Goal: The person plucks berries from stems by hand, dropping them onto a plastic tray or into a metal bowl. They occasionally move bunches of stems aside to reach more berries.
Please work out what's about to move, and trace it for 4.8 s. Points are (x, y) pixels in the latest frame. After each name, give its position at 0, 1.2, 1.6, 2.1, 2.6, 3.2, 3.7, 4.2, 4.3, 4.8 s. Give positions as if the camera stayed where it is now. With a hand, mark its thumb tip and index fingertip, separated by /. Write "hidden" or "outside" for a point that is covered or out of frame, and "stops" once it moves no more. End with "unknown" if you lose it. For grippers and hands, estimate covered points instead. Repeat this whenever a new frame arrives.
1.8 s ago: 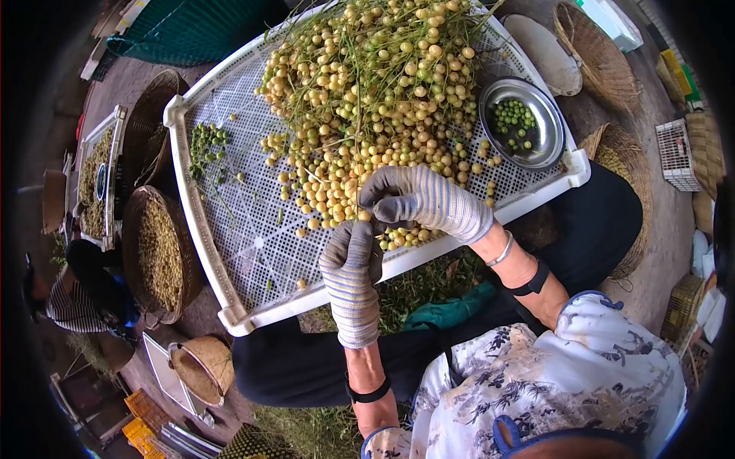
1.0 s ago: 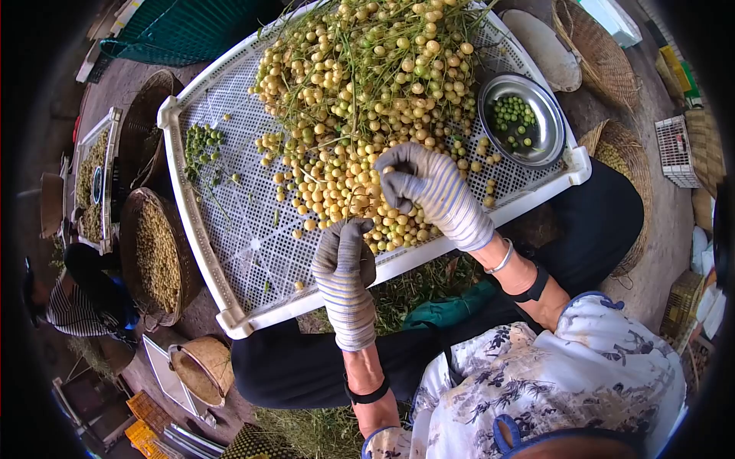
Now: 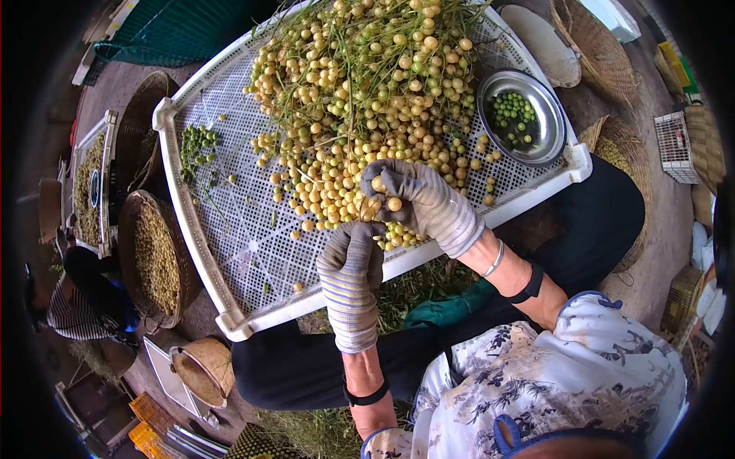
thin green stem with yellow berries: (363, 219) (368, 222) (364, 221) (360, 222) (377, 223) (373, 219) (358, 180) (317, 171) (318, 173) (349, 149)
left hand: (361, 228)/(379, 234) (368, 228)/(382, 234) (365, 233)/(371, 227) (374, 239)/(387, 236) (373, 235)/(380, 236) (357, 226)/(365, 226) (341, 189)/(352, 191) (297, 201)/(309, 185) (311, 203)/(318, 190) (308, 204)/(339, 172)
right hand: (384, 176)/(368, 178) (380, 194)/(377, 207) (368, 229)/(366, 211) (398, 178)/(384, 162) (395, 203)/(377, 202) (394, 201)/(382, 201) (388, 163)/(361, 165) (354, 126)/(347, 137) (342, 103)/(329, 121) (368, 205)/(373, 216)

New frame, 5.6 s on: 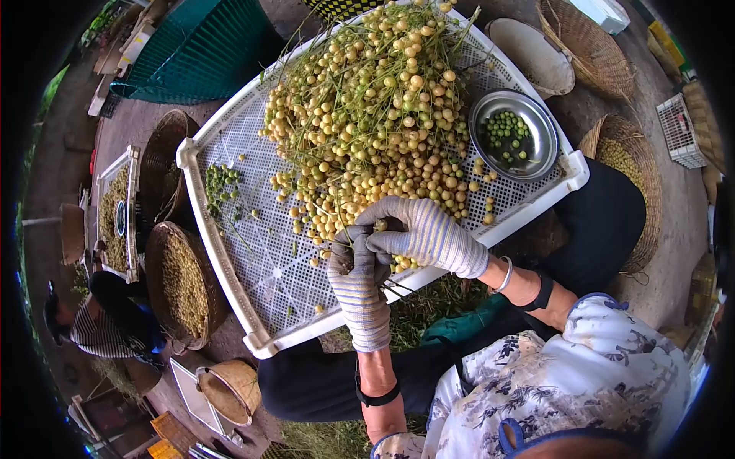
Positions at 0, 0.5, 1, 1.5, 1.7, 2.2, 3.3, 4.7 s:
thin green stem with yellow berries: (354, 233) (355, 237) (362, 245) (364, 248) (364, 254) (368, 264) hidden (369, 243)
left hand: (361, 231)/(364, 229) (343, 262)/(372, 257) (357, 257)/(367, 256) (362, 257)/(373, 264) (348, 255)/(358, 261) (352, 264)/(360, 269) (370, 253)/(371, 257) (349, 250)/(354, 254)
right hand: (370, 242)/(360, 224) (400, 191)/(367, 203) (386, 211)/(372, 218) (369, 224)/(380, 213) (374, 231)/(385, 230) (406, 233)/(410, 220) (396, 255)/(392, 256) (387, 238)/(388, 238)

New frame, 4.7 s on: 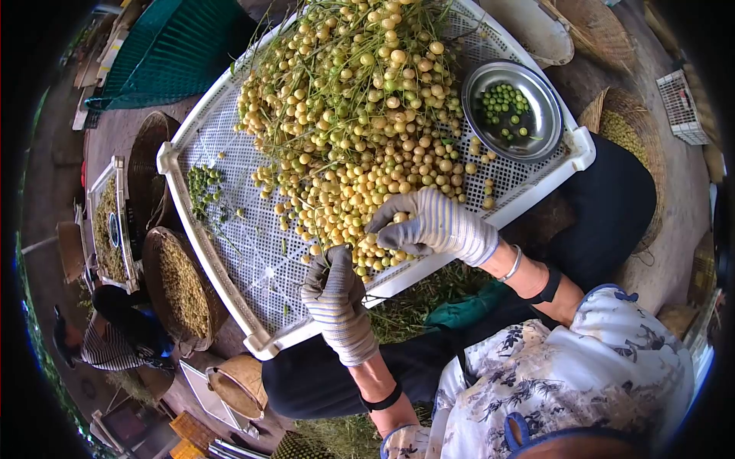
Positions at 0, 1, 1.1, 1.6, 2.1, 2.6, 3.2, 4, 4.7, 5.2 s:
thin green stem with yellow berries: (357, 243) (356, 245) (360, 244) (362, 241) (364, 252) (368, 253) (370, 257) (276, 416) hidden hidden
left hand: (337, 251)/(343, 255) (334, 265)/(352, 254) (341, 258)/(353, 251) (346, 260)/(354, 251) (344, 266)/(353, 258) (356, 263)/(364, 266) (352, 271)/(363, 270) (242, 416)/(241, 402) unknown
right hand: (375, 240)/(378, 236) (377, 211)/(363, 210) (379, 193)/(367, 193) (374, 243)/(371, 240) (385, 218)/(376, 219) (370, 238)/(367, 236) (381, 239)/(377, 243) (333, 223)/(325, 193) unknown

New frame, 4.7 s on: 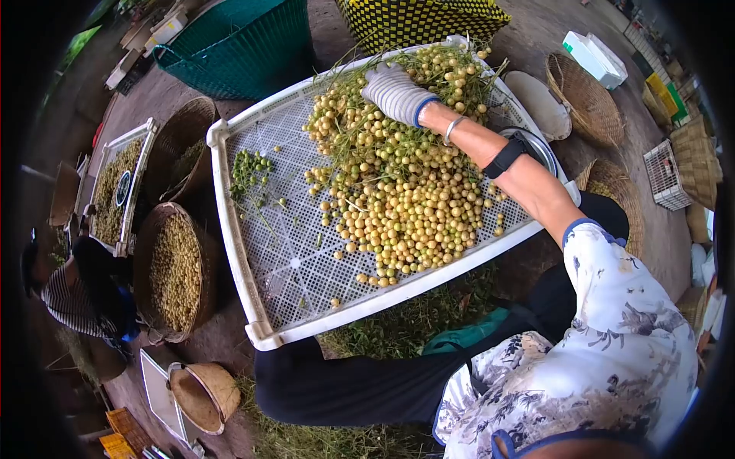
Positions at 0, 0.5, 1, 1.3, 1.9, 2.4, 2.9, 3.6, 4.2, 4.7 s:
branched woody stem with yellow berries: hidden (336, 83) (392, 136) (389, 165) (395, 197) (391, 211) (395, 222) (399, 232) (389, 234) (396, 237)

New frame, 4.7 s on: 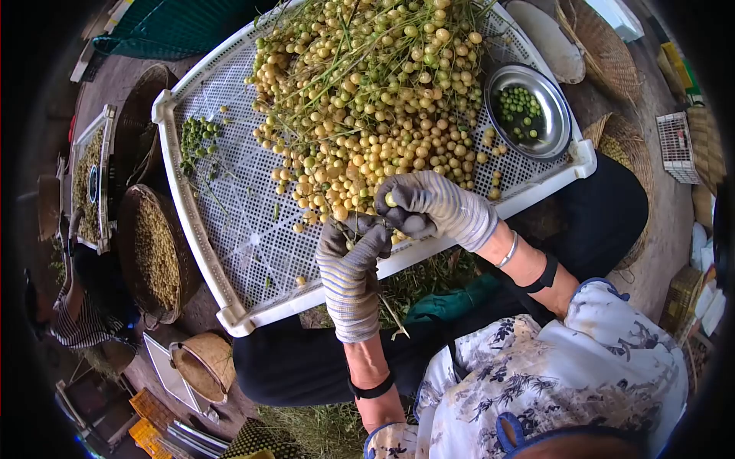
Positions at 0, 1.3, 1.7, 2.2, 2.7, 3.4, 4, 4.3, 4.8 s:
branched woody stem with yellow berries: (349, 225) (351, 225) (310, 245) (326, 218) (347, 213) (356, 207) (368, 199) (374, 204) (380, 203)
left hand: (379, 233)/(366, 226) (380, 242)/(368, 232) (321, 249)/(308, 229) (374, 224)/(307, 199) (391, 221)/(328, 187) (342, 207)/(339, 186) (381, 218)/(362, 196) (393, 220)/(384, 204) (389, 220)/(380, 212)
right hand: (395, 189)/(386, 211) (366, 201)/(362, 198) (371, 212)/(375, 216) (363, 223)/(359, 200) (380, 241)/(364, 224) (380, 236)/(373, 221) (391, 162)/(386, 152) (381, 199)/(387, 164) (392, 188)/(391, 174)

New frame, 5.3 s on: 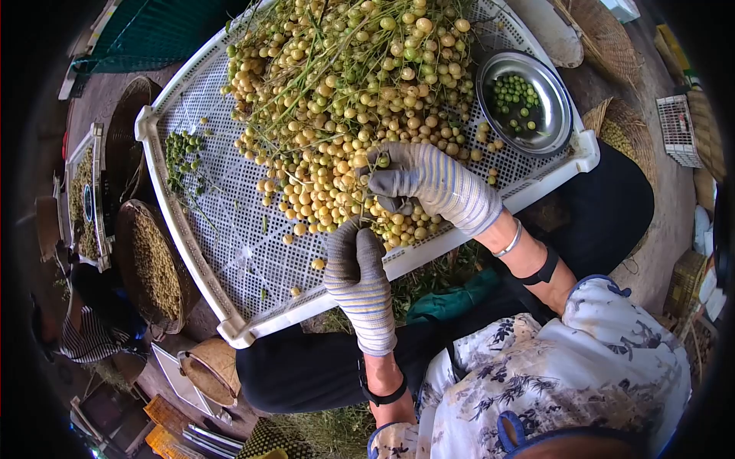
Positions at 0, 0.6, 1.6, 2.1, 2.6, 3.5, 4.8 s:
branched woody stem with yellow berries: (363, 211) (342, 223) (352, 218) (360, 222) (356, 234) (365, 232) hidden
left hand: (362, 235)/(360, 221) (339, 239)/(352, 226) (358, 227)/(365, 222) (356, 235)/(381, 236) (350, 248)/(372, 254) (381, 245)/(374, 235) (267, 441)/(261, 442)
right hand: (374, 186)/(372, 188) (387, 179)/(358, 174) (372, 216)/(370, 186) (380, 185)/(357, 184) (373, 175)/(361, 157) (382, 229)/(378, 210) (271, 168)/(307, 157)

